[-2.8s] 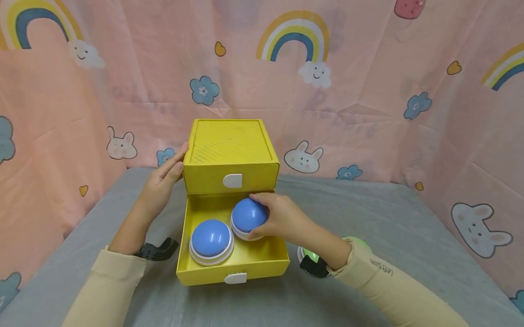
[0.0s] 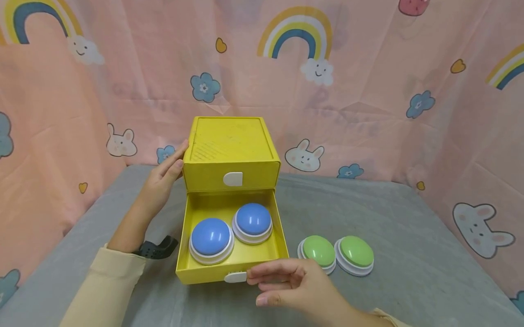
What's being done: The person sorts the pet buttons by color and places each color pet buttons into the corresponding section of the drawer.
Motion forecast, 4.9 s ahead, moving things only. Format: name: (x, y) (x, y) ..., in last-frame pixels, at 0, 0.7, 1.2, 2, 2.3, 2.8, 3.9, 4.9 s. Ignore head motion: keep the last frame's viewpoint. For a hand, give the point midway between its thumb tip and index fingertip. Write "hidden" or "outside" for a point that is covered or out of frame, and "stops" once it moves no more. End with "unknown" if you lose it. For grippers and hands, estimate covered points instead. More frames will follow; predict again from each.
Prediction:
right hand: (262, 282) (253, 296) (246, 291) (248, 277) (246, 273) (247, 272) (245, 267) (243, 258)

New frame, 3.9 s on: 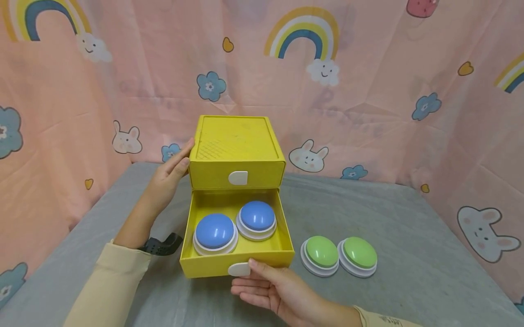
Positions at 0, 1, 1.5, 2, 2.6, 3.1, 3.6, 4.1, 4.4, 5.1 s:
yellow drawer with white handle: (237, 237) (236, 232) (236, 229) (237, 226) (237, 222) (236, 219) (236, 216) (236, 214) stops
right hand: (250, 266) (247, 256) (248, 251) (248, 245) (249, 238) (247, 234) (248, 227) (248, 224) (247, 222) (247, 217)

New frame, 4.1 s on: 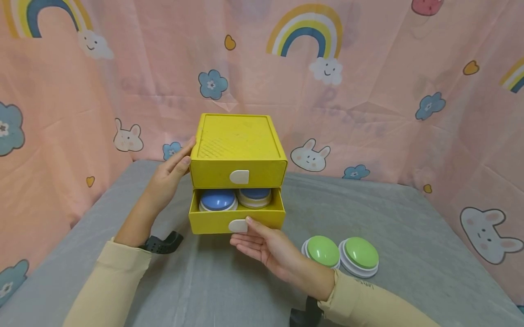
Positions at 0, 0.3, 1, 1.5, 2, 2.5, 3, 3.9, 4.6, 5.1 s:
yellow drawer with white handle: (237, 213) (237, 213) (237, 210) (237, 208) (237, 205) (237, 202) stops
right hand: (249, 223) (249, 221) (248, 216) (248, 211) (248, 205) (249, 201) (249, 199) (253, 213) (250, 224) (249, 223)

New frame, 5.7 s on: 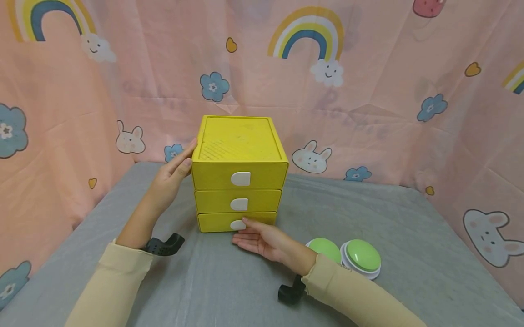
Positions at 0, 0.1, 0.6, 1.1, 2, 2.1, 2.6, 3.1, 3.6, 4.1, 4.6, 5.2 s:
yellow drawer with white handle: (237, 223) (237, 223) (237, 223) (237, 228) (236, 240) (236, 241) (237, 248) (236, 253) (237, 257) stops
right hand: (248, 223) (248, 223) (247, 223) (247, 232) (247, 257) (247, 261) (247, 274) (248, 286) (248, 294) (249, 298) (250, 304) (287, 293)

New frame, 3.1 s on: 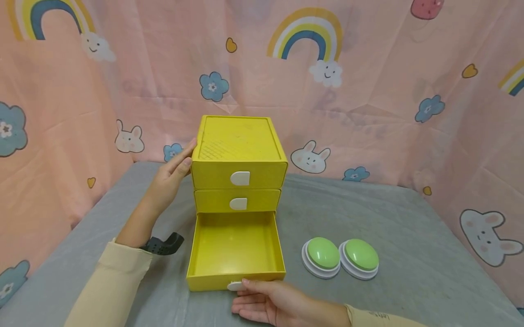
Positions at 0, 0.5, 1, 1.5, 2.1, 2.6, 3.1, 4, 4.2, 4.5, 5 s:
right hand: (247, 285) (247, 292) (248, 297) (249, 302) (286, 292) (320, 246) (333, 238) (330, 246) (328, 248) stops

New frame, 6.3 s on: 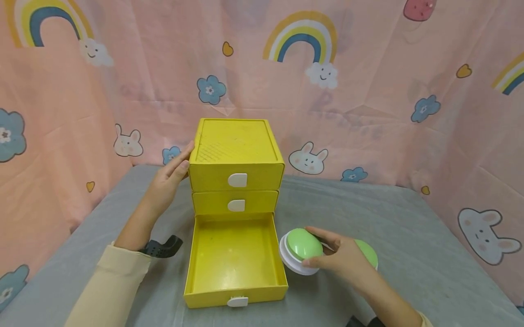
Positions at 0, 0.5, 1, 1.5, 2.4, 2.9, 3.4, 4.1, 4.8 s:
green pet button: (301, 250) (283, 249) (269, 251) (261, 254) (234, 259) (223, 261) (219, 262) (216, 269) (216, 272)
right hand: (311, 241) (292, 239) (278, 242) (270, 244) (242, 252) (231, 255) (226, 257) (223, 263) (224, 266)

